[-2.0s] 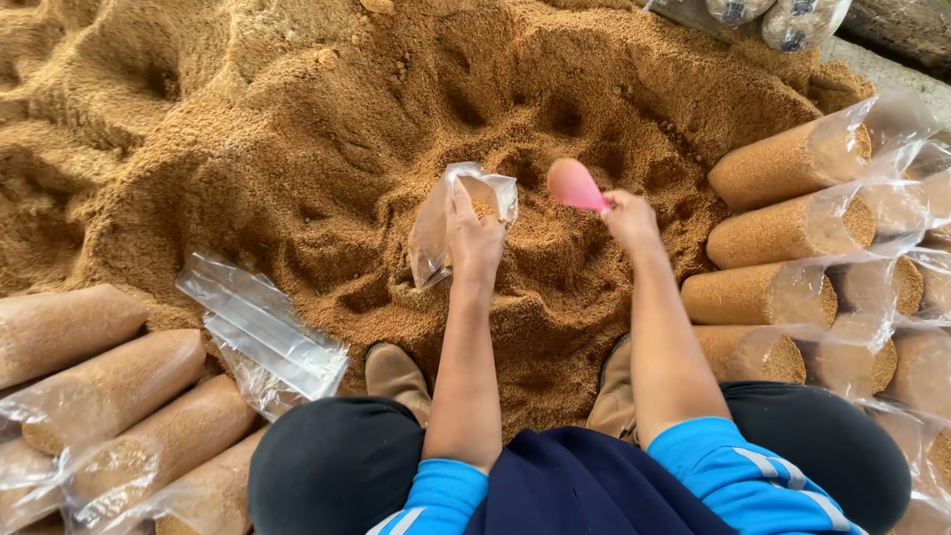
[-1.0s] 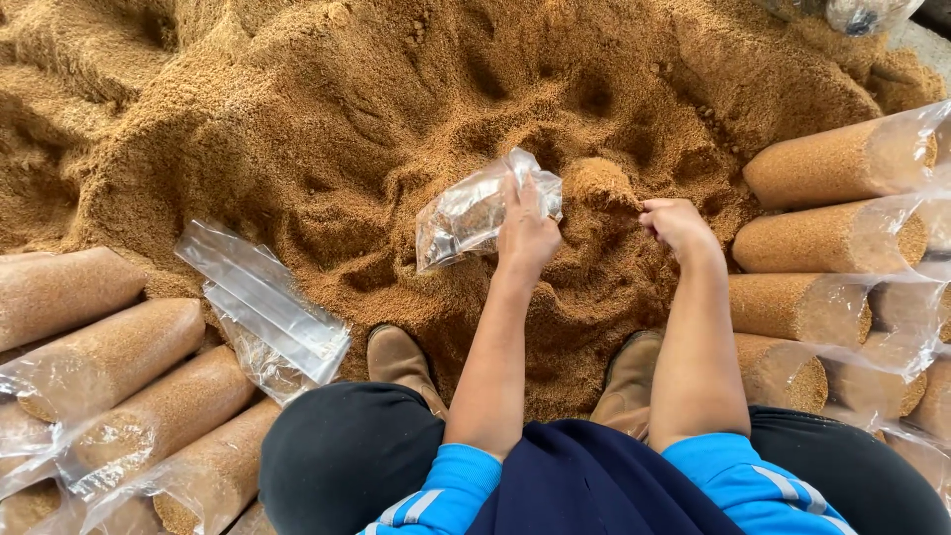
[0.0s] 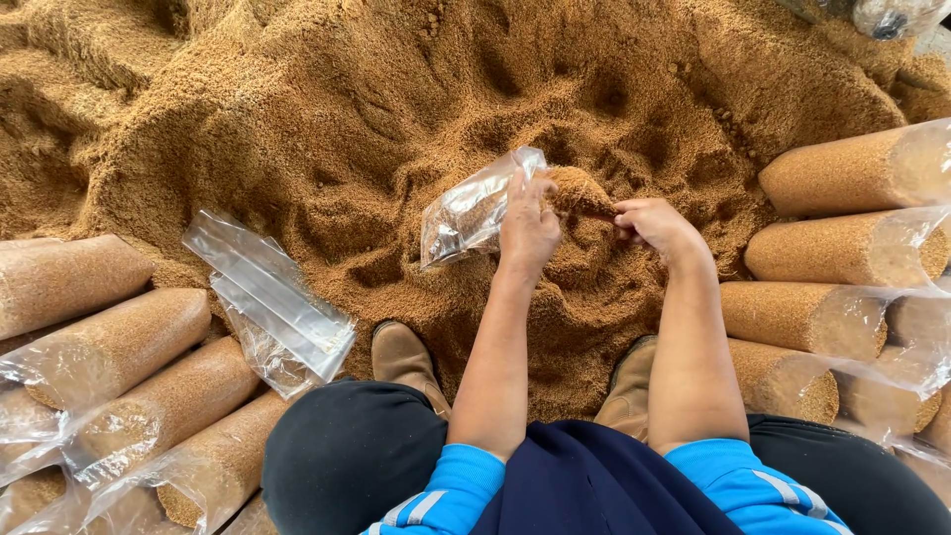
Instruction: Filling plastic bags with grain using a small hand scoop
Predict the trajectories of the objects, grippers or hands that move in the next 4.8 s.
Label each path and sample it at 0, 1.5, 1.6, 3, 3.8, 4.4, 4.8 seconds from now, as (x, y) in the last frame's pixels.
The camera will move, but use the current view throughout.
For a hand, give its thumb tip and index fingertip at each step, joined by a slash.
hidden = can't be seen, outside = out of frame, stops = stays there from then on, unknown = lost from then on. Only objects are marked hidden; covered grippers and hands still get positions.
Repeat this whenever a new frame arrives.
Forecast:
pink plastic scoop: (590, 201) (596, 254) (596, 254) (571, 241) (593, 241) (610, 220) (556, 222)
left hand: (545, 221)/(557, 182) (550, 212)/(560, 212) (549, 210)/(558, 211) (512, 212)/(502, 170) (511, 214)/(502, 158) (532, 244)/(532, 182) (533, 240)/(532, 180)
right hand: (621, 219)/(611, 211) (560, 198)/(553, 183) (563, 199)/(557, 191) (581, 254)/(583, 253) (614, 265)/(605, 257) (643, 240)/(630, 230) (567, 230)/(549, 213)

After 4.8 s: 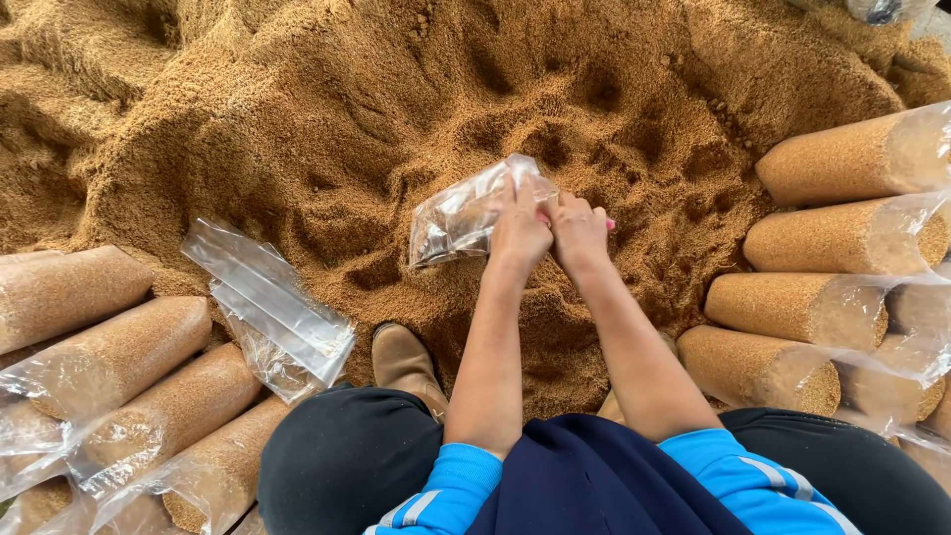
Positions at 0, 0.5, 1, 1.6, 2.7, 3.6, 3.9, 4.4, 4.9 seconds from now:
clear plastic bag with grain: (473, 213) (450, 189) (447, 193) (470, 208) (571, 269) (586, 299) (579, 306) (574, 306) (560, 281)
pink plastic scoop: (553, 218) (556, 188) (541, 238) (577, 178) (623, 206) stops
left hand: (528, 238)/(525, 177) (477, 202)/(439, 152) (486, 201)/(464, 153) (534, 234)/(515, 157) (555, 279)/(569, 239) (564, 330)/(561, 283) (566, 317)/(572, 284) (584, 356)/(603, 322) (569, 344)/(590, 309)
right hand: (564, 226)/(546, 210) (588, 209)/(577, 202) (562, 251)/(556, 240) (616, 210)/(601, 193) (615, 239)/(611, 239) (628, 272)/(627, 269) (600, 281)/(599, 283) (543, 296)/(555, 292) (594, 243)/(564, 234)

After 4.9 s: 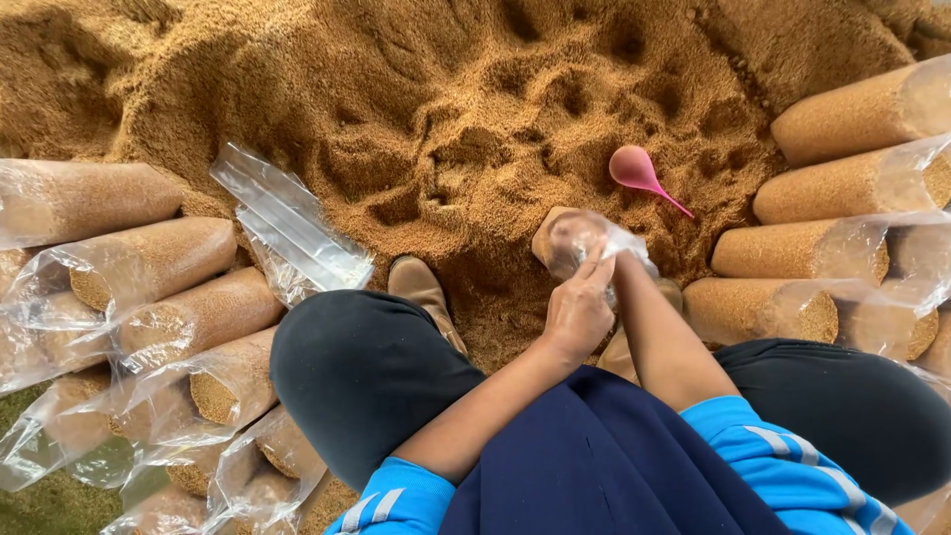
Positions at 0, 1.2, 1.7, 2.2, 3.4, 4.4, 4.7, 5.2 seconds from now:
left hand: (592, 291)/(614, 257) (593, 284)/(614, 251) (608, 291)/(637, 255) (595, 288)/(625, 257) (596, 279)/(619, 240) (598, 286)/(626, 245) (597, 281)/(624, 238) (595, 293)/(620, 255)
right hand: (615, 217)/(586, 208) (638, 264)/(615, 265) (612, 299)/(599, 298) (573, 232)/(568, 233) (562, 231)/(558, 234) (564, 249)/(561, 249) (564, 243)/(562, 245) (565, 237)/(563, 241)

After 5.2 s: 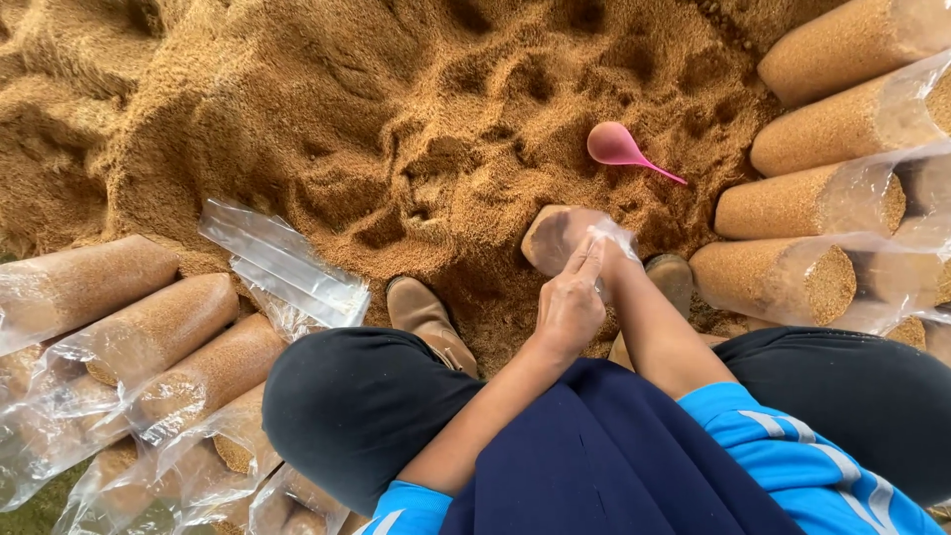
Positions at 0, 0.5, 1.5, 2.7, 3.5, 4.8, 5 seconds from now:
clear plastic bag with grain: (569, 242) (568, 241) (574, 241) (522, 172) (543, 80) (501, 197) (519, 205)
left hand: (583, 285)/(601, 241) (580, 289)/(605, 246) (580, 282)/(604, 250) (488, 163)/(483, 97) (515, 144)/(473, 54) (483, 197)/(538, 135) (505, 196)/(556, 137)
right hand: (554, 222)/(555, 225) (568, 197)/(542, 218) (507, 237)/(512, 261) (650, 134)/(638, 125) (551, 146)/(545, 117) (523, 199)/(514, 198) (518, 187)/(512, 193)

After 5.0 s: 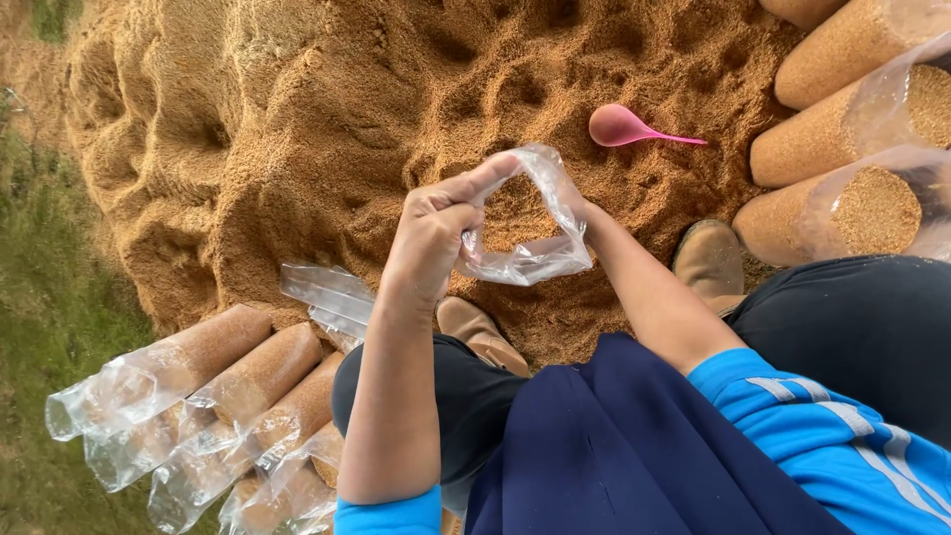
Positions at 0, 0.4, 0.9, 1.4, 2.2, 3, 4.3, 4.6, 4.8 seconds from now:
clear plastic bag with grain: (520, 217) (504, 183) (469, 152) (442, 167) (465, 177) (494, 201) (491, 206) (489, 169) (477, 161)
pink plastic scoop: (626, 128) (626, 124) (596, 135) (567, 273) (623, 205) (560, 159) (500, 163) (580, 81) (601, 102)
left hand: (471, 218)/(501, 156) (444, 201)/(461, 132) (424, 185)/(415, 115) (405, 193)/(376, 124) (431, 194)/(411, 131) (463, 218)/(476, 168) (472, 190)/(474, 150) (456, 170)/(454, 119) (441, 163)/(447, 131)
right hand: (530, 197)/(528, 204) (636, 160)/(629, 145) (639, 163)/(631, 157) (610, 258)/(612, 266) (646, 192)/(667, 203) (588, 174)/(590, 164) (584, 142)/(559, 138) (633, 105)/(621, 94) (635, 120)/(631, 112)

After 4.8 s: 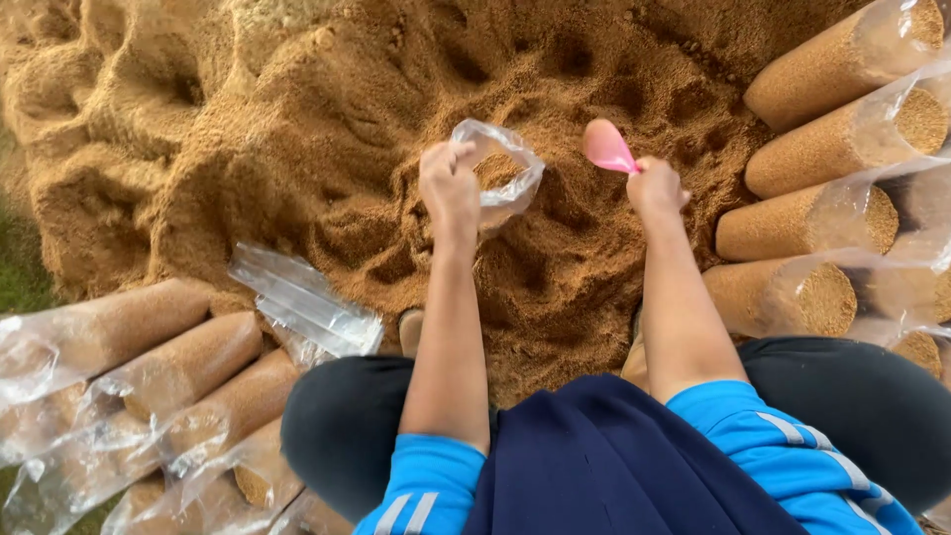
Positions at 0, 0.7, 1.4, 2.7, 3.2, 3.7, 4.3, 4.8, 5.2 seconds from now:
clear plastic bag with grain: (495, 175) (494, 158) (496, 169) (505, 154) (511, 147) (514, 149) (515, 151) (514, 146) (510, 154)
pink plastic scoop: (612, 150) (569, 204) (587, 107) (594, 217) (594, 217) (594, 217) (594, 217) (594, 212) (627, 181)
left hand: (460, 169)/(474, 139) (477, 174)/(463, 136) (501, 168)/(485, 130) (477, 156)/(463, 108) (485, 149)/(471, 104) (489, 151)/(477, 106) (489, 161)/(478, 114) (490, 162)/(481, 115) (488, 171)/(482, 124)
right hand: (634, 174)/(631, 166) (590, 202)/(594, 194) (639, 134)/(637, 122) (623, 201)/(617, 189) (609, 200)/(607, 195) (629, 202)/(627, 195) (610, 202)/(609, 196) (605, 232)/(604, 240) (653, 206)/(652, 204)

